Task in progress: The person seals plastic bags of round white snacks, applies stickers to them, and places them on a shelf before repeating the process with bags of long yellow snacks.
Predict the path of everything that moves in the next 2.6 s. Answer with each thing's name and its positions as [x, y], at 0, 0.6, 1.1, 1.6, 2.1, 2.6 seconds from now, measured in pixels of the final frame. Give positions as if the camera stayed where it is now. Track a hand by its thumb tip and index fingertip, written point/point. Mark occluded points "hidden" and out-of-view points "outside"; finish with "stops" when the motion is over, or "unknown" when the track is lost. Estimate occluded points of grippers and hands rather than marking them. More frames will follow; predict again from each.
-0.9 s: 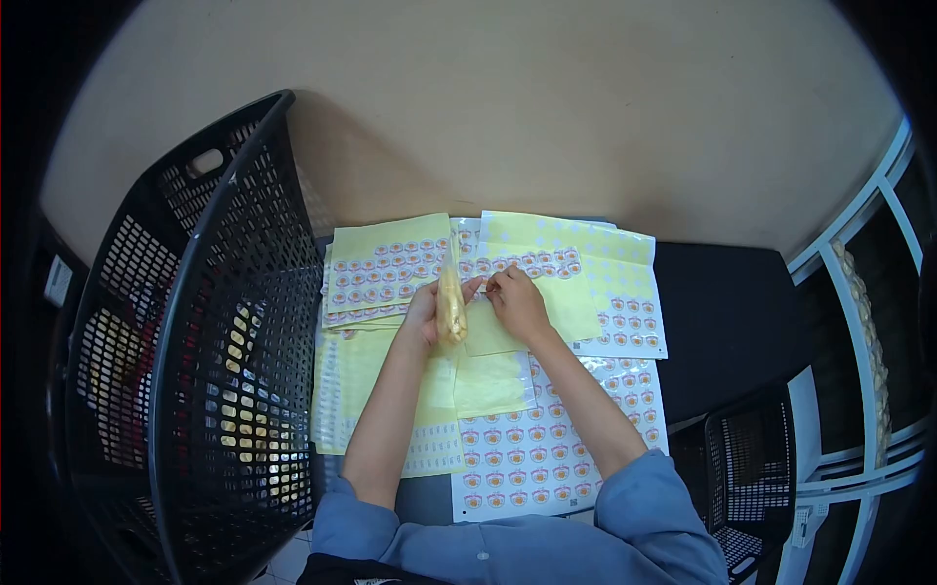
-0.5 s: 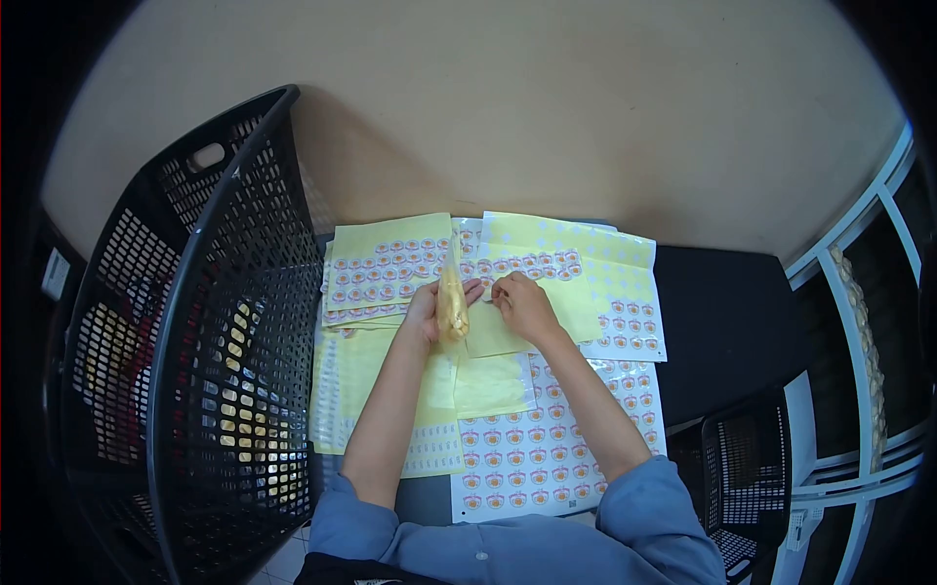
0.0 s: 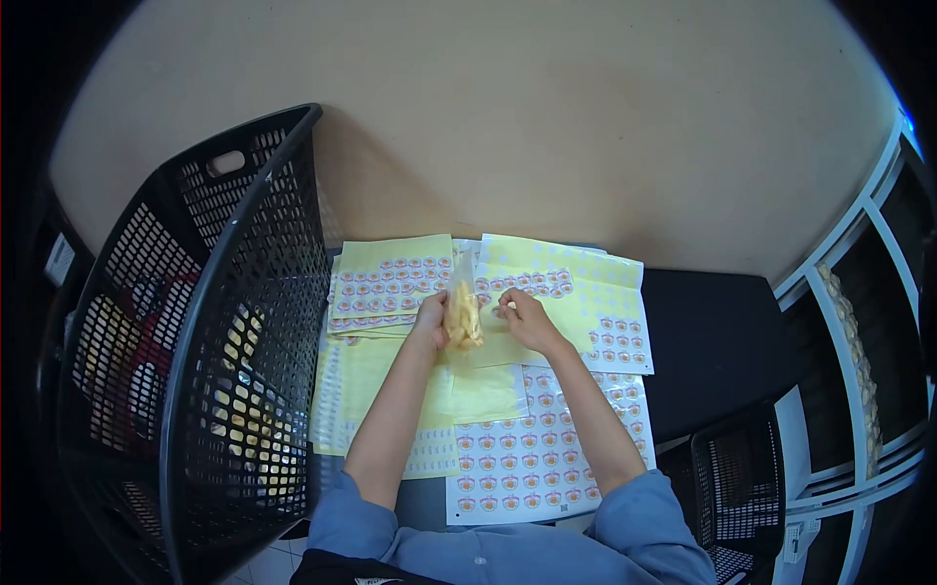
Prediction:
clear bag of long yellow snacks: [464, 307] [471, 330] [401, 370] [396, 374] [398, 386] [400, 399]
small red and white logo sticker: [509, 306] [508, 326] [405, 379] [389, 390] [400, 397] [409, 414]
left hand: [447, 290]/[467, 290] [433, 319]/[451, 304] [408, 401]/[394, 354] [405, 409]/[389, 357] [410, 416]/[394, 367] [410, 440]/[394, 386]
right hand: [506, 308]/[504, 308] [488, 356]/[542, 299] [420, 374]/[425, 369] [402, 390]/[406, 381] [417, 396]/[412, 390] [418, 427]/[407, 398]

